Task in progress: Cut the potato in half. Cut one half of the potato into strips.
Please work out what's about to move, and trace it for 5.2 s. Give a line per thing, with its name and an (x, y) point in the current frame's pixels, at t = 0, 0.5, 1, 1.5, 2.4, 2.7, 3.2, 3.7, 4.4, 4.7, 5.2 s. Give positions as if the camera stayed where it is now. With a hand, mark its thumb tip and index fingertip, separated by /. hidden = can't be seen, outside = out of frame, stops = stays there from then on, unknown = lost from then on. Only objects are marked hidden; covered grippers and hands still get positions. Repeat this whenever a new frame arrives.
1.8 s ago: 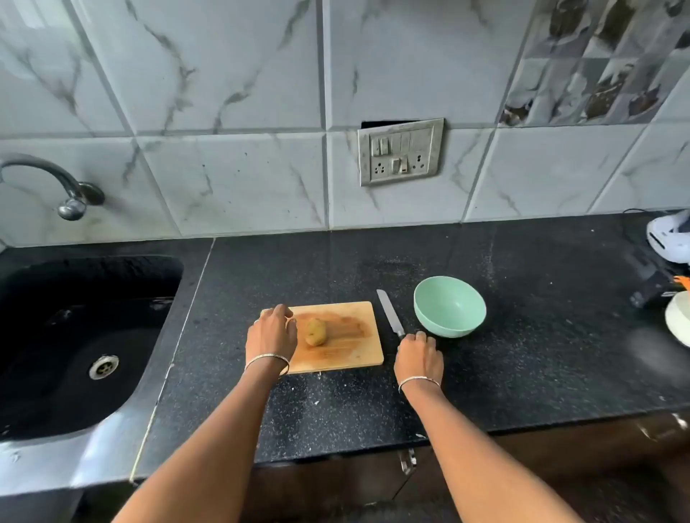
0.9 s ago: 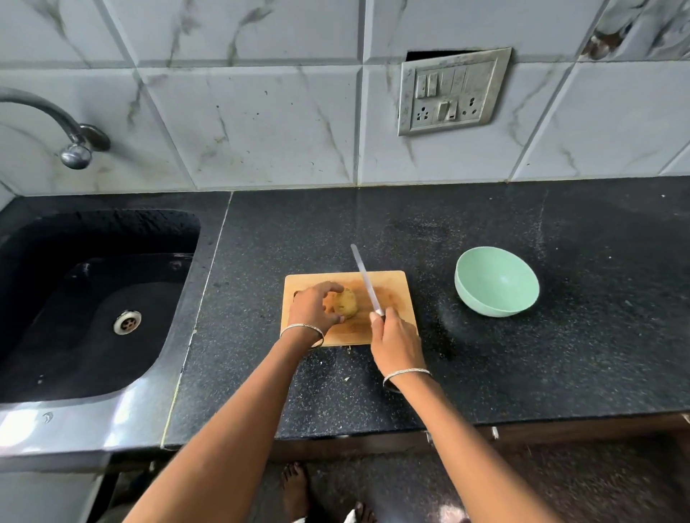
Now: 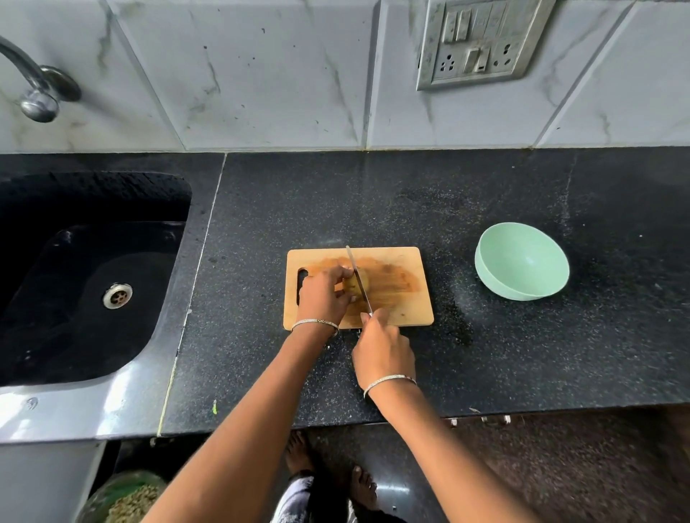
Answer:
kitchen knife: (364, 295) (360, 290) (355, 293) (371, 317) (408, 235) (378, 266) (383, 291) (376, 295) (372, 300) (374, 303) (390, 324)
potato half: hidden hidden hidden (373, 275) (398, 264) (397, 269) (396, 278) stops
left hand: (351, 298)/(351, 275) (346, 297)/(352, 276) (346, 296)/(348, 275) (352, 294)/(346, 272) (358, 296)/(355, 272) (357, 299)/(356, 275) (363, 299)/(361, 273) (360, 295)/(361, 280) (360, 296)/(360, 279) (360, 297)/(369, 270) (360, 299)/(363, 269)
right hand: (366, 313)/(374, 322) (365, 308)/(369, 310) (357, 310)/(365, 314) (376, 332)/(381, 347) (397, 270)/(412, 263) (381, 287)/(395, 274) (386, 305)/(385, 323) (382, 309)/(386, 327) (372, 312)/(380, 324) (375, 318)/(383, 326) (402, 341)/(407, 360)

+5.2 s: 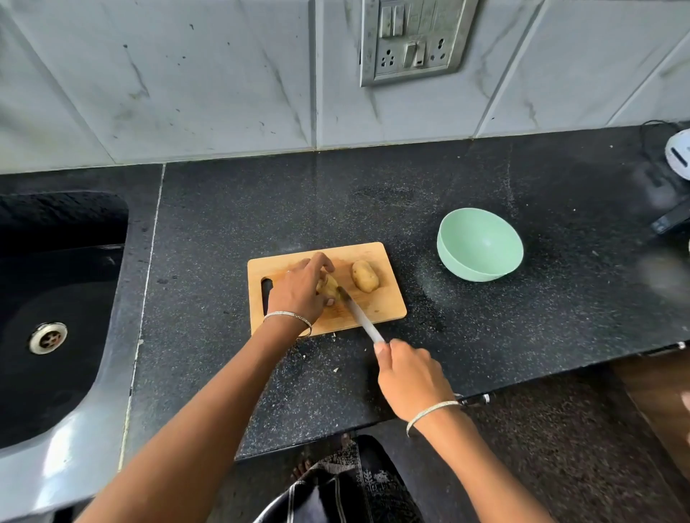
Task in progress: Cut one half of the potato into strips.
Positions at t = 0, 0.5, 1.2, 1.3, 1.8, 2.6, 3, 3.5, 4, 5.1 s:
kitchen knife: (365, 322) (349, 306) (345, 307) (347, 311) (351, 311) (345, 316) (347, 312) (336, 301) (346, 323) (337, 314)
left hand: (331, 302)/(331, 270) (332, 300)/(326, 283) (330, 299)/(325, 287) (331, 299)/(326, 287) (331, 299)/(324, 287) (329, 298)/(324, 286) (330, 297)/(324, 285) (325, 297)/(323, 285) (326, 297)/(322, 285) (318, 297)/(320, 288)
right hand: (380, 338)/(387, 357) (356, 317)/(364, 329) (346, 321)/(354, 335) (347, 326)/(356, 338) (356, 322)/(364, 337) (344, 329)/(355, 338) (352, 324)/(362, 335) (337, 313)/(347, 322) (351, 339)/(360, 351) (338, 327)/(350, 334)

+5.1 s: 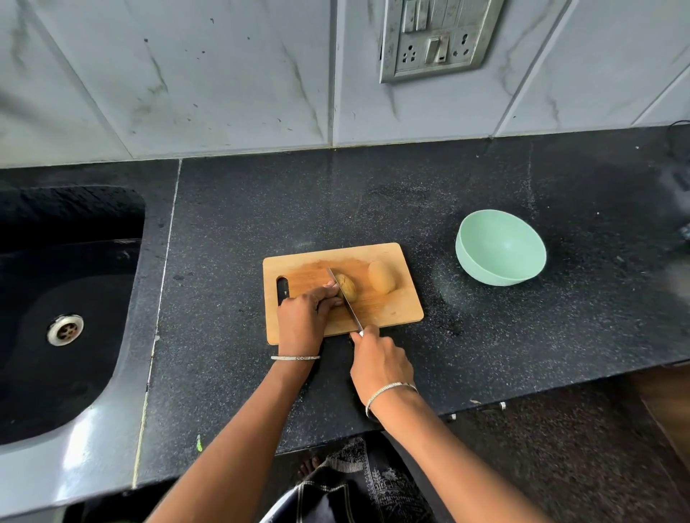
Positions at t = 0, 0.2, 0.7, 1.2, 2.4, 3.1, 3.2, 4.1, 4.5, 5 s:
kitchen knife: (354, 315) (362, 328) (357, 319) (355, 316) (364, 328) (386, 303) (384, 306) (368, 295) (368, 295) (362, 291)
potato: (345, 288) (344, 286) (344, 288) (344, 287) (344, 287) (345, 292) (344, 289) (343, 273) stops
left hand: (334, 297)/(336, 288) (336, 297)/(335, 287) (337, 299)/(330, 287) (338, 299)/(331, 289) (336, 297)/(332, 290) (334, 288)/(360, 283) (334, 286)/(357, 278) (342, 275)/(343, 257) stops
right hand: (355, 328)/(366, 336) (367, 343)/(378, 354) (362, 331)/(372, 341) (360, 330)/(371, 337) (371, 340)/(380, 353) (391, 317)/(394, 330) (388, 320)/(392, 333) (372, 306)/(379, 320) (373, 305)/(379, 324) (366, 299)/(369, 313)

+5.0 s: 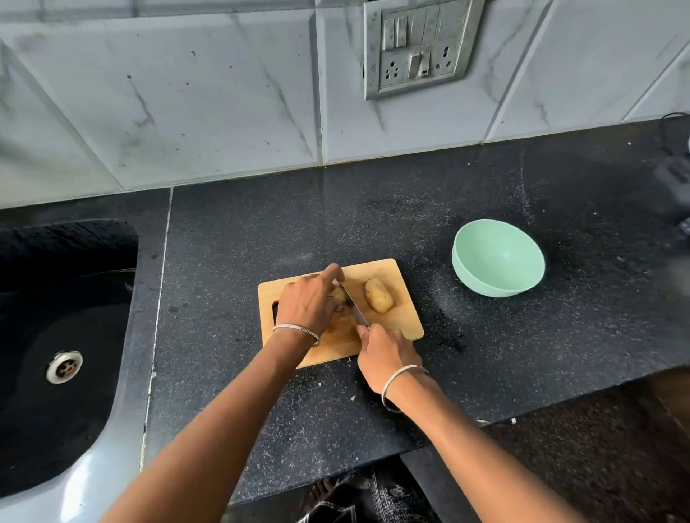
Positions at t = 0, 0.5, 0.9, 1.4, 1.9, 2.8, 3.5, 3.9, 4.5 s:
kitchen knife: (359, 314) (359, 319) (381, 346) (366, 321) (357, 312) (351, 316) (384, 335) (354, 320) (350, 315)
left hand: (337, 301)/(340, 279) (339, 302)/(355, 296) (339, 302)/(353, 299) (335, 309)/(336, 291) (334, 306)/(334, 294) (334, 302)/(352, 298) (335, 303)/(352, 279) (326, 306)/(330, 283) (324, 304)/(335, 276)
right hand: (363, 322)/(367, 335) (361, 326)/(368, 339) (393, 360)/(400, 372) (372, 334)/(380, 346) (363, 323)/(370, 336) (351, 326)/(360, 338) (390, 350)/(398, 369) (356, 333)/(365, 349) (351, 324)/(358, 337)

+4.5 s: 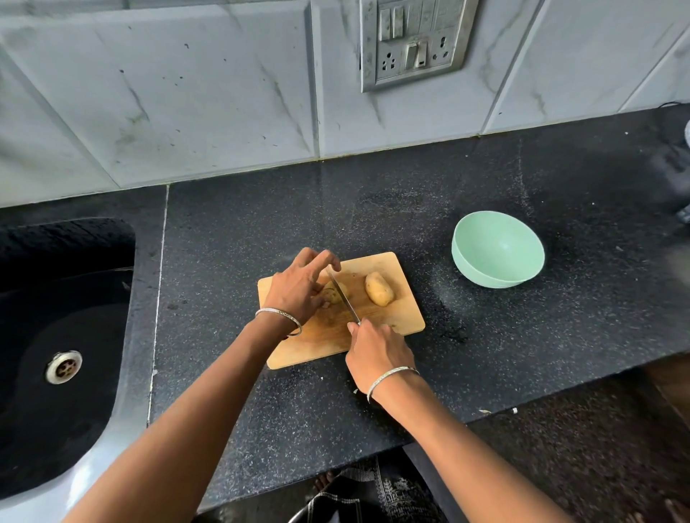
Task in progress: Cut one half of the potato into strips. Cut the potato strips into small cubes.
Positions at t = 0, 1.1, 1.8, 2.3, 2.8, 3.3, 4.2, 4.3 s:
kitchen knife: (350, 308) (351, 321) (368, 319) (353, 320) (345, 314) (344, 320) (357, 324) (353, 322)
left hand: (324, 298)/(335, 270) (325, 298)/(348, 296) (337, 309)/(324, 276) (331, 305)/(323, 287) (325, 300)/(324, 289) (328, 302)/(324, 291) (323, 306)/(322, 280) (324, 307)/(320, 286)
right hand: (353, 317)/(360, 330) (353, 333)/(361, 345) (376, 333)/(383, 349) (355, 330)/(366, 347) (347, 325)/(356, 336) (348, 337)/(356, 345) (366, 340)/(376, 353) (358, 334)/(368, 347)

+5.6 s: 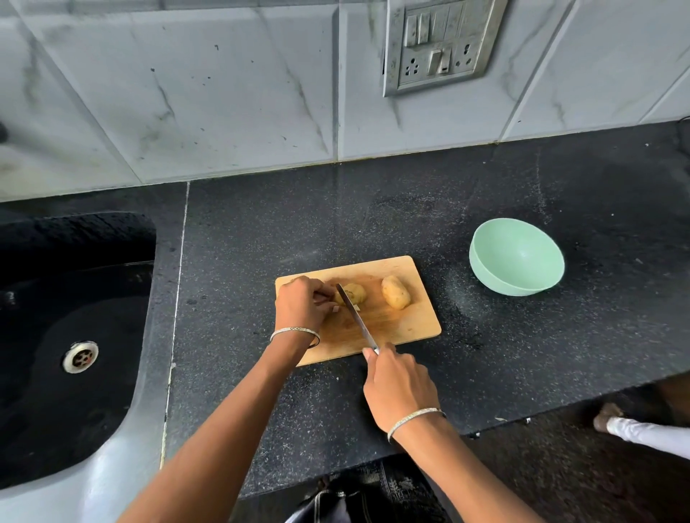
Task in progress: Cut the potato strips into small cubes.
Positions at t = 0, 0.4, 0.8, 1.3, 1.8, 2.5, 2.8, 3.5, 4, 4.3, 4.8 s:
kitchen knife: (363, 328) (358, 326) (351, 321) (359, 334) (353, 329) (354, 328) (358, 327) (358, 325) (373, 316) stops
left hand: (336, 310)/(335, 296) (335, 306)/(334, 295) (332, 305)/(334, 298) (332, 307)/(335, 297) (329, 303)/(332, 297) (331, 302)/(333, 297) (330, 303)/(334, 299) (332, 297)/(337, 294) (328, 297)/(329, 293) (324, 298)/(320, 302) (345, 295)/(340, 292)
right hand: (370, 342)/(379, 354) (361, 339)/(371, 346) (355, 335)/(363, 341) (362, 348)/(371, 361) (359, 345)/(367, 349) (360, 346)/(367, 349) (365, 345)/(370, 348) (363, 342)/(366, 359) (373, 331)/(380, 351) stops

